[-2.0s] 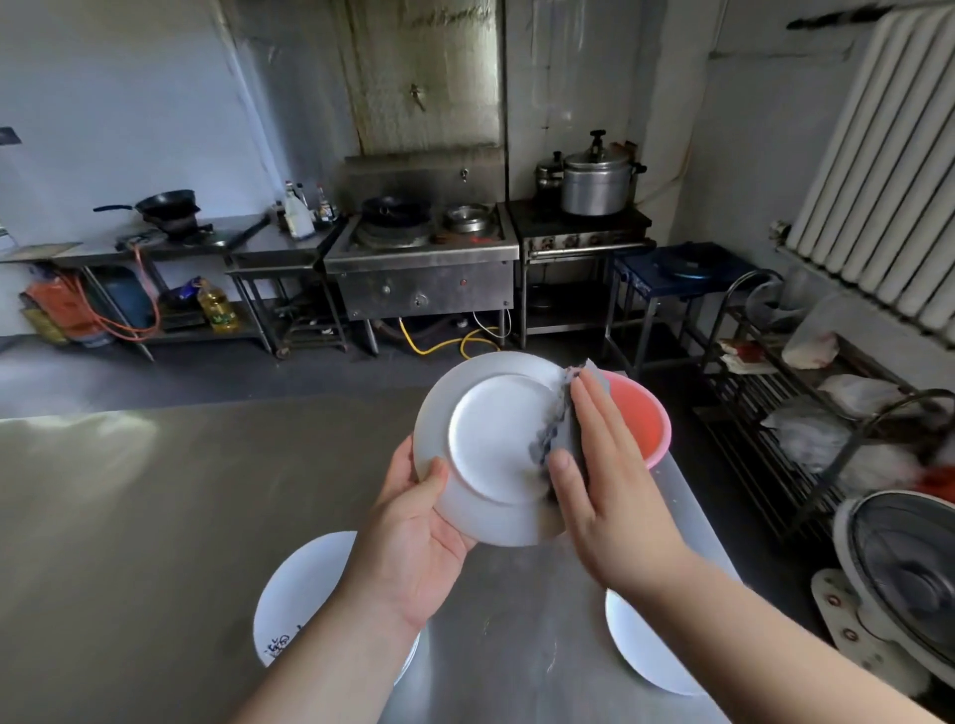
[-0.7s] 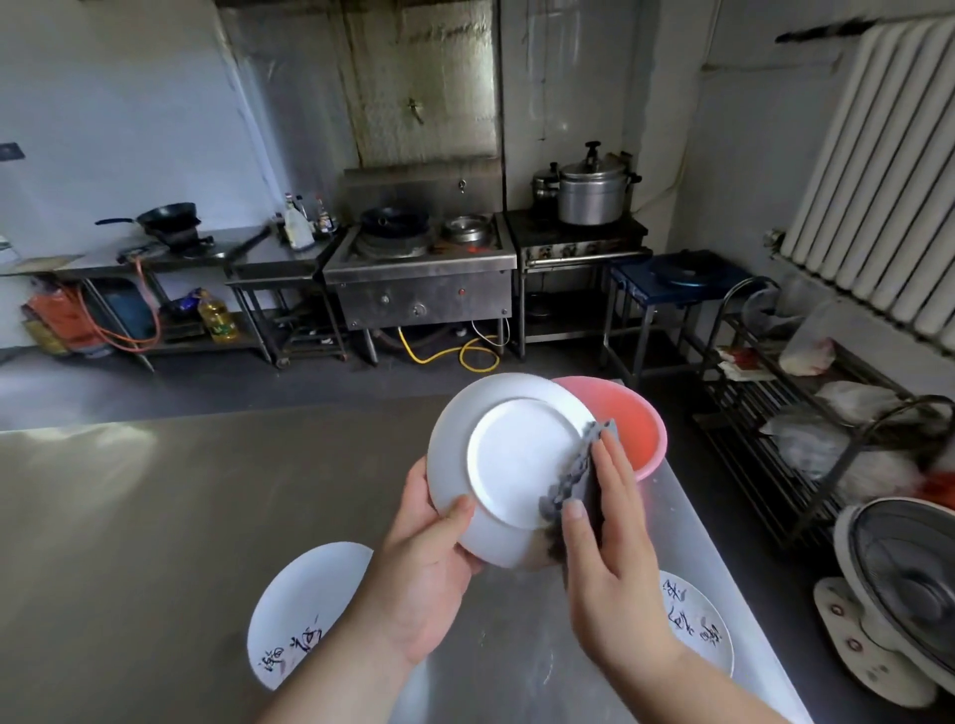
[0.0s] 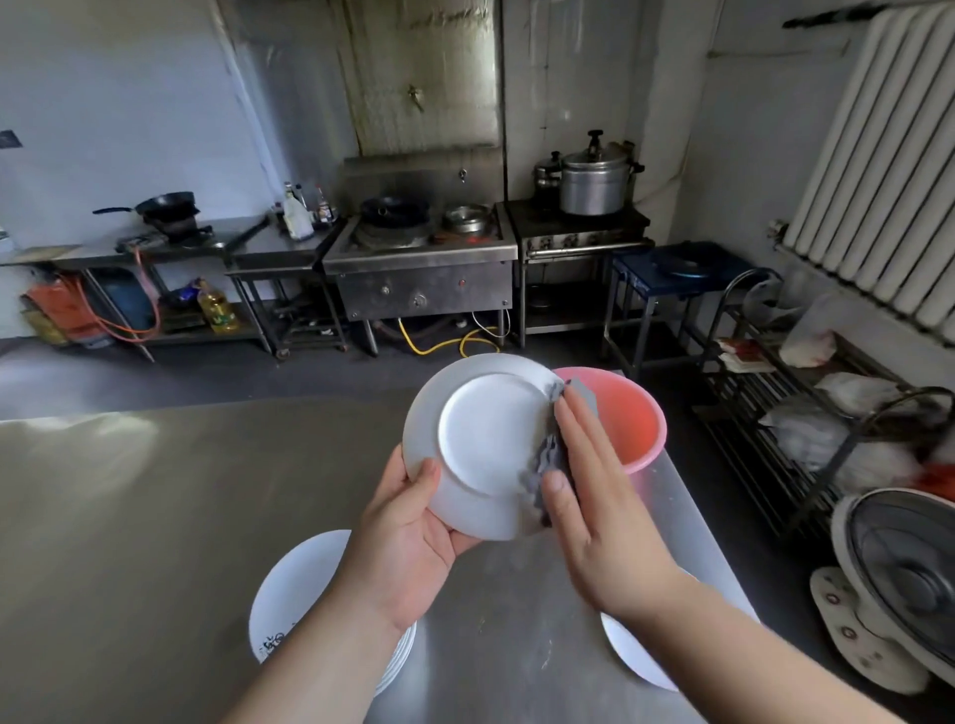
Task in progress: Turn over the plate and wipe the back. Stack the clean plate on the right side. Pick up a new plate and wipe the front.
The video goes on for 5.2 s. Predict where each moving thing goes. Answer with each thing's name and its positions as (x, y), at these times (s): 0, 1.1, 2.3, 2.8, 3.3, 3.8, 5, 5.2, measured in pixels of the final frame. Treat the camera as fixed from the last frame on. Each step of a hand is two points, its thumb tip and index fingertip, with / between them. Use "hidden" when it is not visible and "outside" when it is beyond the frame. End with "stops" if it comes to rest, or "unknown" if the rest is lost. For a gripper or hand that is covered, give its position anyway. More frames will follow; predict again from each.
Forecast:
white plate with calligraphy: (492, 446) (499, 435) (698, 591) (666, 630) (663, 623) stops
white plate with calligraphy: (313, 602) (313, 602) (313, 602) (313, 602) (313, 602) (313, 602) (333, 589) (375, 571)
gray cleaning cloth: (554, 448) (569, 421) (797, 657) (738, 646) (729, 626) hidden (406, 613) (452, 602)
left hand: (444, 460)/(455, 420) (463, 451)/(471, 414) (638, 539)/(654, 554) (615, 610)/(596, 595) (615, 608)/(598, 601) (587, 594)/(568, 558) (269, 590)/(264, 593) (317, 580)/(316, 560)
right hand: (549, 465)/(564, 400) (550, 445)/(580, 387) (764, 574)/(761, 593) (729, 623)/(725, 614) (723, 612)/(728, 610) (669, 578)/(687, 579) (402, 578)/(404, 563) (447, 564)/(446, 550)

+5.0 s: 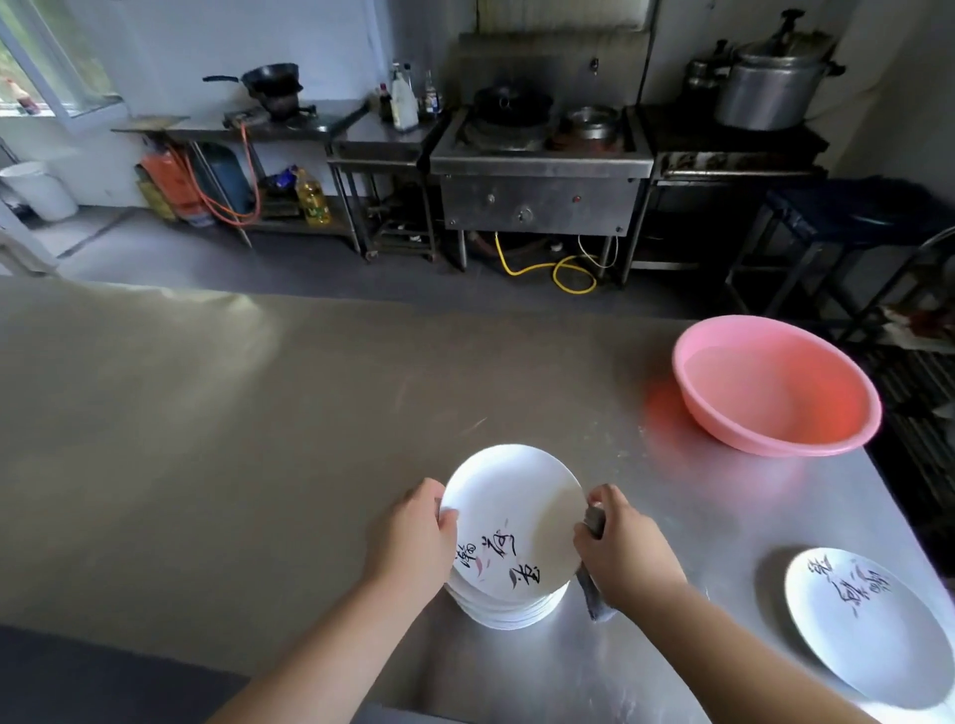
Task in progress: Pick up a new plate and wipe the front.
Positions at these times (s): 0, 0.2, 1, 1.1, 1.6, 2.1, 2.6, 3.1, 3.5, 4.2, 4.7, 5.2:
white plate with calligraphy: (513, 522) (567, 515) (683, 620) (681, 618) (679, 614) (679, 613) (678, 613) (679, 615) (677, 614) (675, 604) (662, 616) (658, 606)
gray cleaning cloth: (594, 564) (654, 567) (763, 674) (761, 676) (719, 611) (699, 592) (702, 621) (725, 644) (721, 634) (735, 645) (728, 617) (724, 615)
left hand: (445, 508)/(441, 511) (502, 512)/(504, 491) (626, 623)/(628, 593) (624, 620)/(622, 587) (638, 645)/(611, 576) (637, 644)/(609, 583) (634, 643)/(607, 583) (636, 646)/(607, 584) (638, 646)/(607, 584) (640, 647)/(607, 582) (638, 678)/(621, 672) (644, 676)/(640, 662)
right hand: (588, 526)/(590, 511) (647, 525)/(647, 509) (758, 634)/(753, 619) (753, 628)/(751, 618) (683, 627)/(675, 585) (642, 640)/(646, 575) (665, 682)/(653, 609) outside/(673, 632) (700, 712)/(692, 636) (703, 683)/(711, 628) (713, 661)/(707, 604) (705, 653)/(705, 600)

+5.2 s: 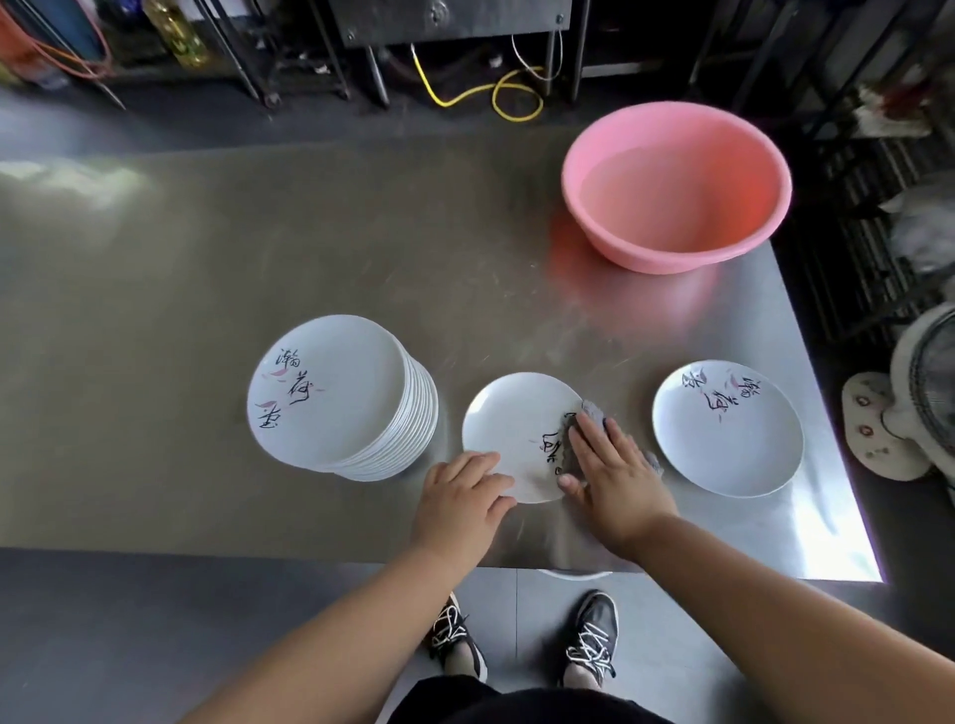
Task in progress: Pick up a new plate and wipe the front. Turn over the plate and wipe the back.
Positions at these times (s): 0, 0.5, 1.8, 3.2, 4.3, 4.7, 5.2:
white plate with calligraphy: (527, 437) (524, 440) (531, 443) (522, 441) (525, 442) (526, 441) (546, 386)
gray cleaning cloth: (588, 437) (588, 434) (590, 490) (582, 480) (590, 510) (606, 487) (642, 433)
left hand: (508, 499)/(506, 489) (508, 495)/(509, 472) (510, 509)/(509, 469) (522, 507)/(519, 482) (513, 491)/(511, 461) (486, 439)/(442, 416) (449, 309)/(467, 370)
right hand: (562, 473)/(575, 426) (565, 468)/(573, 419) (548, 534)/(565, 473) (549, 531)/(560, 474) (590, 482)/(588, 472) (582, 436)/(594, 438) (626, 330)/(629, 358)

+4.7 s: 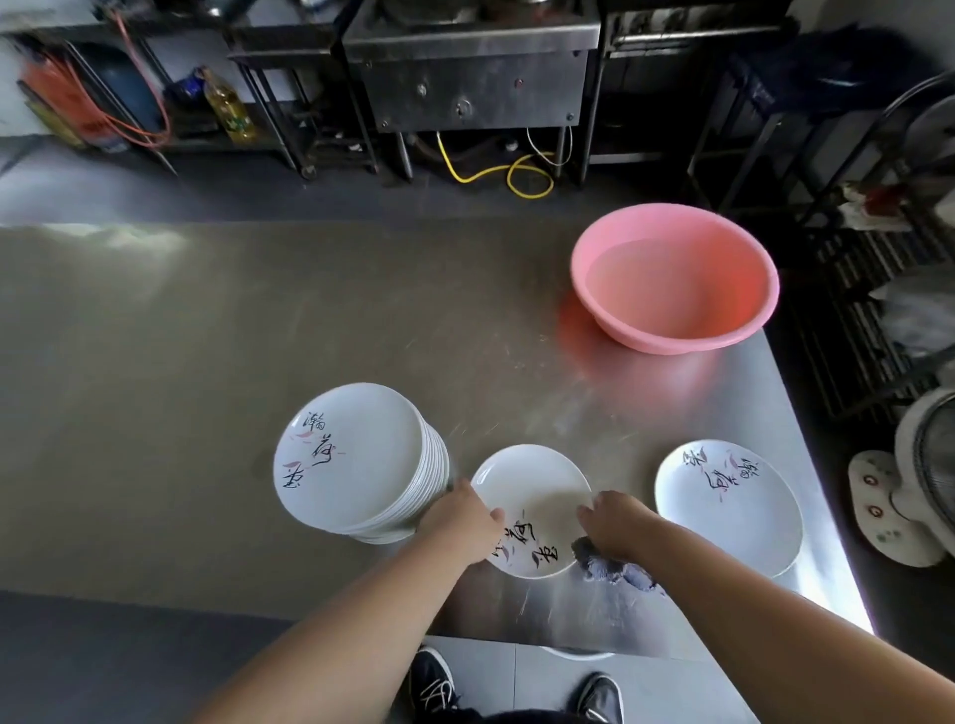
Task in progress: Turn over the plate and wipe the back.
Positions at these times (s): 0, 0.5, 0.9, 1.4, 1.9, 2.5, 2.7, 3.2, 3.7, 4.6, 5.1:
white plate with calligraphy: (531, 511) (553, 463) (566, 397) (586, 391) (587, 388) (564, 352) (558, 348) (562, 316) (564, 275) (584, 294) (614, 331)
gray cleaning cloth: (609, 563) (642, 515) (710, 378) (570, 331) (582, 343) (579, 442) (616, 362) (694, 312) (670, 364) (716, 250) (745, 275)
left hand: (493, 507)/(451, 481) (467, 390)/(479, 441) (490, 388)/(509, 358) (512, 368)/(525, 314) (498, 371)/(513, 315) (459, 357)/(470, 290) (467, 362)/(467, 288) (444, 345)/(447, 260) (465, 320)/(461, 241) (504, 329)/(512, 241) (496, 325)/(534, 250)
right hand: (586, 509)/(598, 511) (627, 418)/(631, 441) (701, 349)/(703, 334) (546, 403)/(583, 270) (541, 437)/(607, 272) (531, 555)/(603, 389) (590, 434)/(670, 282) (722, 360)/(766, 215) (675, 404)/(755, 258) (726, 279)/(783, 124) (772, 284)/(755, 147)

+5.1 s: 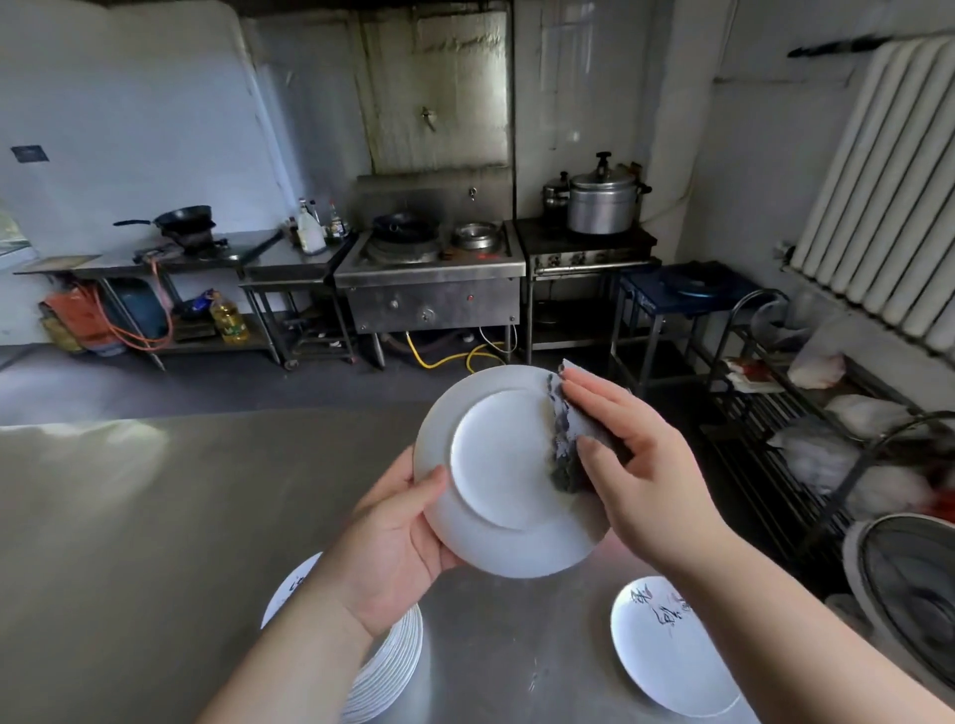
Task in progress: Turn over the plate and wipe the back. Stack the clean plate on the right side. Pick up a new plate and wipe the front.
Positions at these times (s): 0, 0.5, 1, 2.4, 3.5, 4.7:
white plate with calligraphy: (515, 470) (499, 445) (514, 455) (600, 602) (684, 647) (678, 638)
gray cleaning cloth: (575, 436) (555, 430) (583, 423) (731, 658) (769, 678) (632, 579)
left hand: (450, 470)/(470, 429) (454, 469)/(461, 425) (461, 477)/(472, 430) (570, 614)/(565, 561) (626, 634)/(608, 622) (500, 582)/(486, 564)
right hand: (587, 440)/(564, 378) (561, 443)/(580, 376) (584, 421)/(563, 377) (690, 594)/(689, 629) (747, 640)/(736, 625) (615, 577)/(613, 553)

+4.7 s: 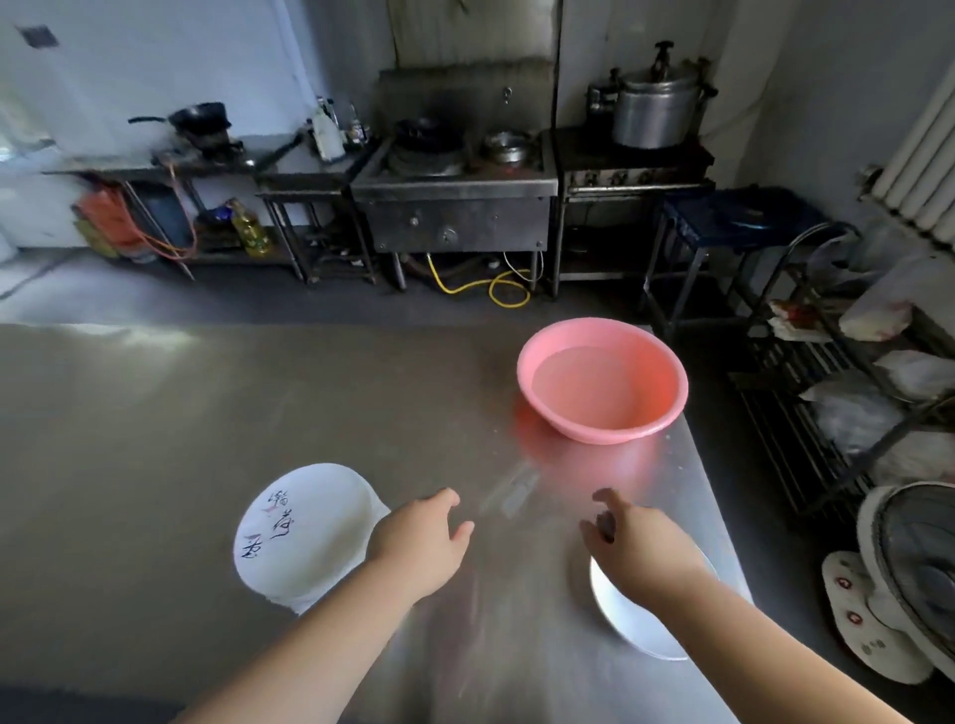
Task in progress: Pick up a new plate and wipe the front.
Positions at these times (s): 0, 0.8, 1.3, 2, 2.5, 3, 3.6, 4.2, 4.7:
white plate with calligraphy: (306, 534) (301, 528) (341, 517) (499, 601) stops
gray cleaning cloth: (606, 524) (371, 524) (426, 565) (578, 657) (548, 578) (490, 590) (489, 608) (523, 595) (541, 638)
left hand: (467, 513)/(457, 495) (243, 527)/(231, 532) (278, 515)/(281, 507) (441, 594)/(443, 579) (446, 617)/(441, 578) (452, 639)/(446, 580) stops
right hand: (588, 520)/(591, 496) (365, 517)/(378, 530) (411, 518)/(418, 533) (564, 614)/(572, 628) (548, 577)/(555, 576) (462, 645)/(490, 582) (473, 679)/(484, 608) (474, 668)/(501, 591) outside/(528, 681)

